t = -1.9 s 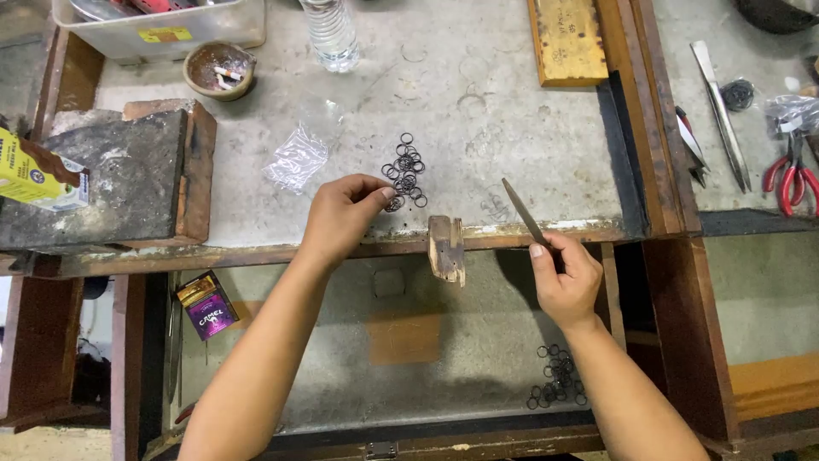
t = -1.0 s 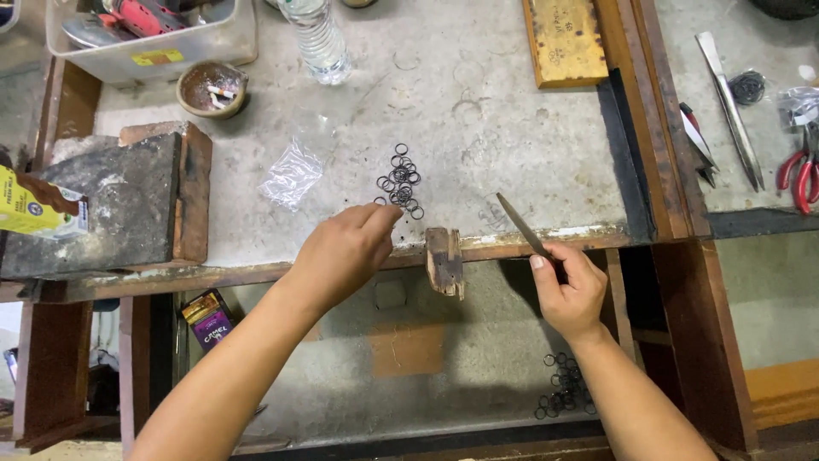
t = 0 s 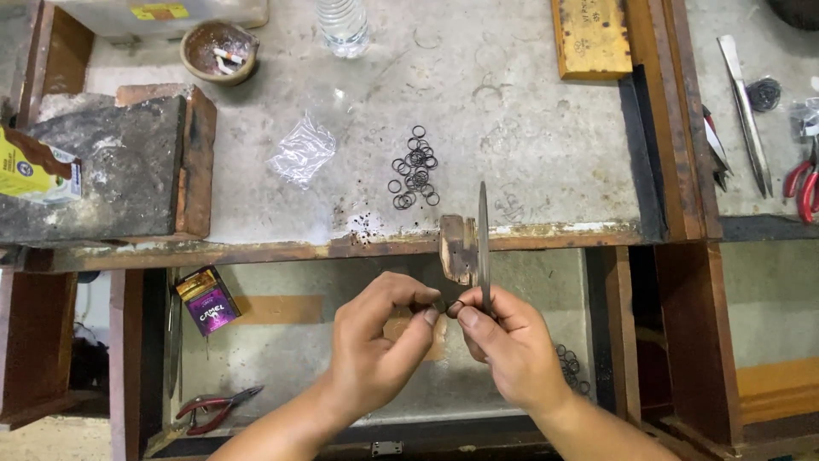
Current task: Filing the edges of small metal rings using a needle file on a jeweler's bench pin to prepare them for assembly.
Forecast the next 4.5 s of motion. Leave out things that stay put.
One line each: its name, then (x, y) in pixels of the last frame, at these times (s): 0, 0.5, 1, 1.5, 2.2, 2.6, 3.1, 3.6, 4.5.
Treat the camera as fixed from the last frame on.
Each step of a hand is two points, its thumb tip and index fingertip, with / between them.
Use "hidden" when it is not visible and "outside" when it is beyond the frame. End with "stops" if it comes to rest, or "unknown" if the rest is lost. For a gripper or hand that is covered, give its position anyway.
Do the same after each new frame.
flat metal hand file: (484, 250) (494, 274) (448, 314) (489, 291) (492, 314) (476, 321) (474, 358) (471, 358) (470, 387)
small dark metal ring: (453, 309) (451, 324) (448, 328) (458, 335) (470, 346) (471, 359) (466, 371) stops
small dark metal ring: (439, 305) (439, 319) (444, 326) (411, 214) stops
left hand: (431, 310)/(433, 301) (431, 315)/(433, 311) (448, 335)/(448, 340) (405, 213)/(404, 200) (462, 346)/(466, 347) (464, 360)/(466, 358) (458, 371)/(462, 374) (457, 361)/(459, 370) (453, 366)/(452, 368)
right hand: (466, 313)/(454, 318) (464, 334)/(452, 332) (455, 333)/(447, 336) (484, 323)/(469, 315) (474, 352)/(477, 345) (475, 363)/(482, 366) (464, 383)/(474, 374) (454, 370)/(466, 372) (449, 367)/(468, 371)

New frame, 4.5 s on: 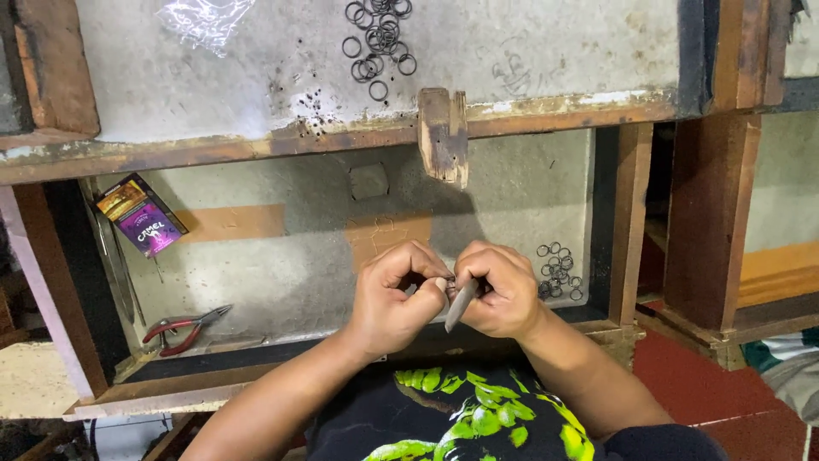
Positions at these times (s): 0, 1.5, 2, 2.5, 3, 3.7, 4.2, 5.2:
flat metal hand file: (461, 302) (501, 187) (483, 196) (478, 194) (473, 196) (483, 202) (460, 177) (434, 154)
small dark metal ring: (450, 286) (459, 192) stops
left hand: (441, 279)/(440, 282) (455, 198)/(464, 202) (461, 198)/(468, 201) (461, 196)/(464, 203) (457, 206)/(453, 206) (459, 199)/(454, 206) stops
right hand: (436, 282)/(458, 285) (517, 244)/(518, 211) (514, 249)/(506, 221) (515, 245)/(502, 222) (510, 244)/(496, 223) (519, 253)/(508, 233) (504, 222)/(487, 203) (486, 195)/(466, 179)

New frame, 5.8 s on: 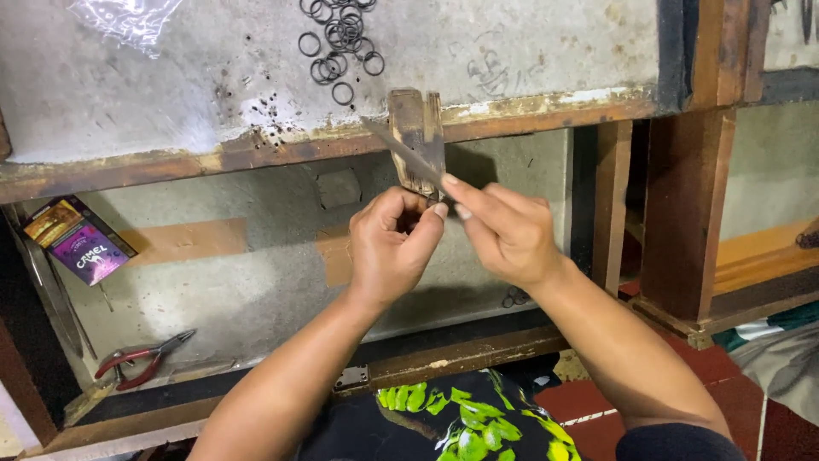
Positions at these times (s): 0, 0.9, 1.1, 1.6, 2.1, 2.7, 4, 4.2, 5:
flat metal hand file: (409, 156) (409, 173) (437, 181) (435, 182) (442, 185) (439, 192) (439, 191) (406, 178) (472, 210)
left hand: (435, 207)/(428, 215) (436, 207)/(427, 216) (435, 207)/(426, 216) (436, 208)/(427, 215) (434, 206)/(428, 215) (435, 206)/(426, 217) (435, 207)/(428, 216) (434, 206)/(429, 215) (440, 210)/(443, 223)
right hand: (466, 203)/(446, 183) (466, 207)/(442, 189) (486, 220)/(468, 200) (486, 220)/(467, 199) (493, 221)/(472, 202) (491, 224)/(469, 207) (495, 225)/(471, 206) (469, 215)/(443, 194) (506, 248)/(488, 221)

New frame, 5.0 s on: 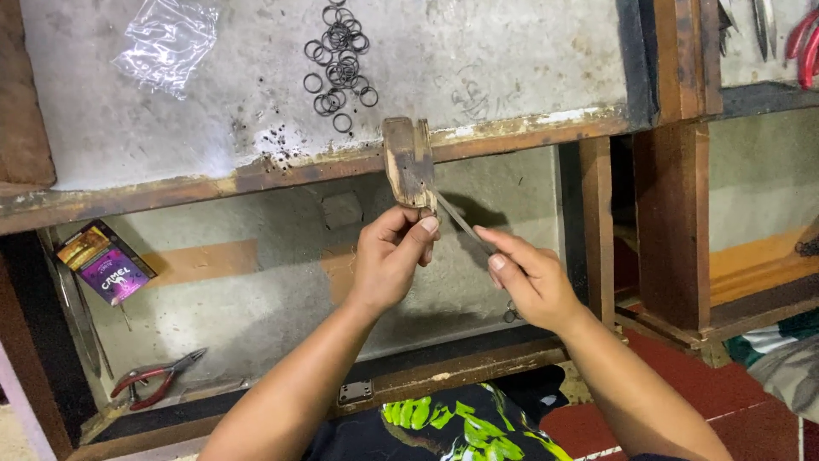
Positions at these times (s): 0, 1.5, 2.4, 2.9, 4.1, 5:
flat metal hand file: (463, 224) (444, 214) (462, 225) (458, 222) (450, 215) (456, 221)
right hand: (496, 258)/(478, 234) (484, 242)/(462, 221) (499, 252)/(478, 232) (498, 252)/(477, 231) (491, 243)/(470, 223) (494, 250)/(473, 231)

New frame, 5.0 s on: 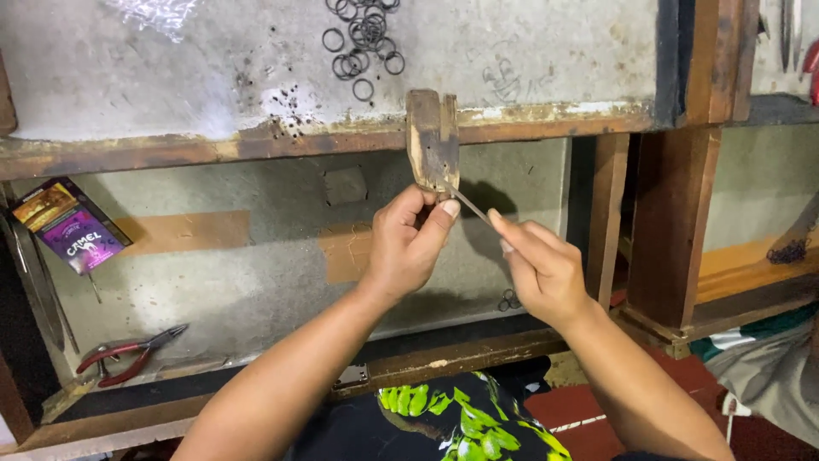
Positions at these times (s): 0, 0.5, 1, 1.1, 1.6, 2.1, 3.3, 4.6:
flat metal hand file: (472, 207) (466, 201) (524, 227) (530, 216) (489, 193) (498, 223) (518, 229) (450, 178)
small dark metal ring: (447, 197) (445, 196) (446, 199) (446, 202) (473, 245) (477, 265) (485, 253) (458, 207)
left hand: (445, 203)/(443, 215) (446, 202)/(444, 216) (450, 205)/(453, 225) (450, 210)/(454, 222) (464, 253)/(469, 253) (467, 270)/(478, 262) (483, 262)/(476, 254) (453, 206)/(450, 210)
right hand: (508, 241)/(490, 219) (499, 234)/(483, 211) (545, 264)/(534, 235) (537, 262)/(531, 234) (483, 236)/(468, 215) (478, 256)/(470, 246) (497, 245)/(491, 240) (487, 200)/(471, 196)

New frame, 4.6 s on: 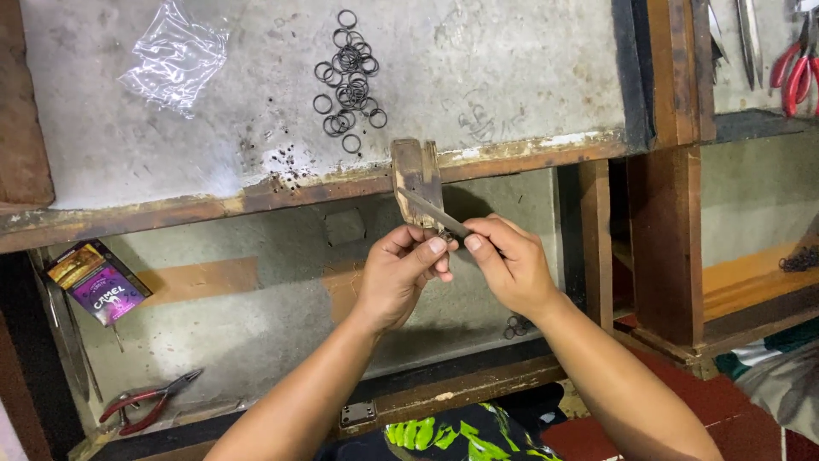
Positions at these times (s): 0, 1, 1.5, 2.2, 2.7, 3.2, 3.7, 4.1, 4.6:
flat metal hand file: (435, 214) (425, 220) (447, 205) (446, 208) (441, 217) (412, 222) (436, 222) (444, 228) (411, 223)
right hand: (471, 231)/(456, 229) (467, 234)/(457, 230) (481, 223)/(468, 227) (477, 224)/(463, 227) (473, 225)/(463, 233) (456, 225)/(451, 232) (474, 229)/(469, 237) (481, 234)/(476, 242) (453, 224)/(450, 233)

